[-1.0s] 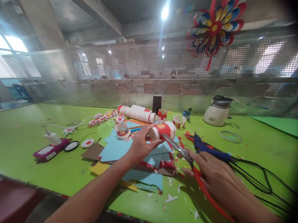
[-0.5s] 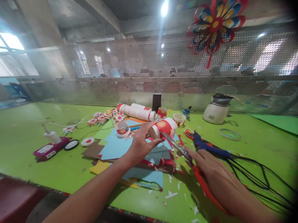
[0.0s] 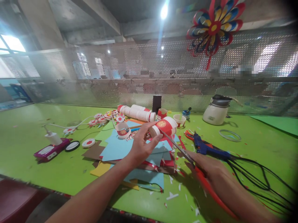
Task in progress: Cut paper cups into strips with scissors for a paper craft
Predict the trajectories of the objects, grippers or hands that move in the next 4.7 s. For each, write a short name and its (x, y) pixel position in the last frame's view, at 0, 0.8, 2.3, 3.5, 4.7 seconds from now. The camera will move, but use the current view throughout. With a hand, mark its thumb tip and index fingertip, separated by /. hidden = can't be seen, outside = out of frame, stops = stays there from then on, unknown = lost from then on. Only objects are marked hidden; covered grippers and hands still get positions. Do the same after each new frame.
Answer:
left hand: (161, 137)/(157, 123) (160, 138)/(157, 123) (159, 131)/(160, 123) (160, 134)/(159, 125) (158, 131)/(159, 128)
right hand: (187, 165)/(178, 155) (183, 167)/(174, 160) (184, 163)/(174, 156) (185, 164)/(175, 158) (187, 163)/(178, 158)

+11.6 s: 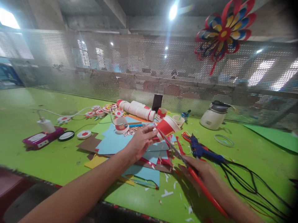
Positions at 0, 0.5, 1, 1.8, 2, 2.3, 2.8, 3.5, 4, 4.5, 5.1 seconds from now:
red and white paper cup: (166, 128) (166, 126) (167, 127) (167, 127) (167, 127) (167, 127) (167, 127) (168, 127) (163, 130) (159, 133) (162, 132)
left hand: (161, 130)/(160, 128) (162, 130)/(162, 129) (161, 131)/(159, 129) (161, 131)/(159, 128) (162, 132)/(159, 128) (163, 133)/(158, 129) (162, 133)/(158, 128) (164, 134)/(159, 128) (164, 136)/(159, 127) (163, 134)/(158, 126) (165, 138)/(162, 126)
right hand: (181, 165)/(173, 159) (181, 165)/(174, 163) (183, 165)/(175, 164) (184, 165)/(175, 162) (182, 163)/(174, 156) (183, 164)/(175, 158) (183, 164)/(174, 157) (184, 164)/(176, 155) (187, 165)/(177, 161) (185, 162)/(177, 156) (184, 166)/(177, 156)

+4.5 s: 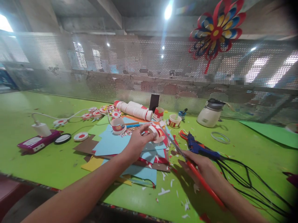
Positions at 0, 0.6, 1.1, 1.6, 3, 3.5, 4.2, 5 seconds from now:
left hand: (158, 134)/(154, 126) (161, 137)/(158, 125) (161, 137)/(155, 125) (163, 137)/(157, 127) (159, 131)/(157, 123) (159, 131)/(156, 123) (159, 134)/(158, 124) (160, 135)/(156, 126)
right hand: (181, 160)/(173, 154) (180, 164)/(174, 154) (179, 163)/(174, 155) (176, 162)/(174, 162) (178, 164)/(173, 167) stops

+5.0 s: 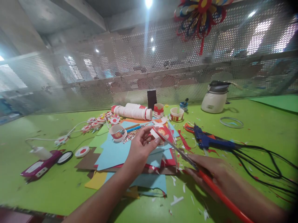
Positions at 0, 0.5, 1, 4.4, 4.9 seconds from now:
right hand: (185, 170)/(180, 170) (187, 167)/(180, 167) (188, 167)/(179, 158) (187, 173)/(181, 173) (186, 173)/(184, 176)

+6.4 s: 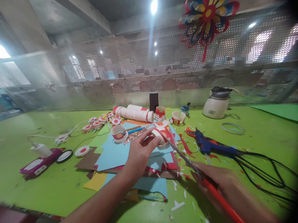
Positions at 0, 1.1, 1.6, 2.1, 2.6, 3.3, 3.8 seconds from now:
right hand: (189, 172)/(179, 174) (189, 175)/(181, 178) (187, 176)/(182, 179) (191, 174)/(182, 177) (188, 179)/(186, 186) (190, 176)/(179, 168) (189, 179)/(183, 180)

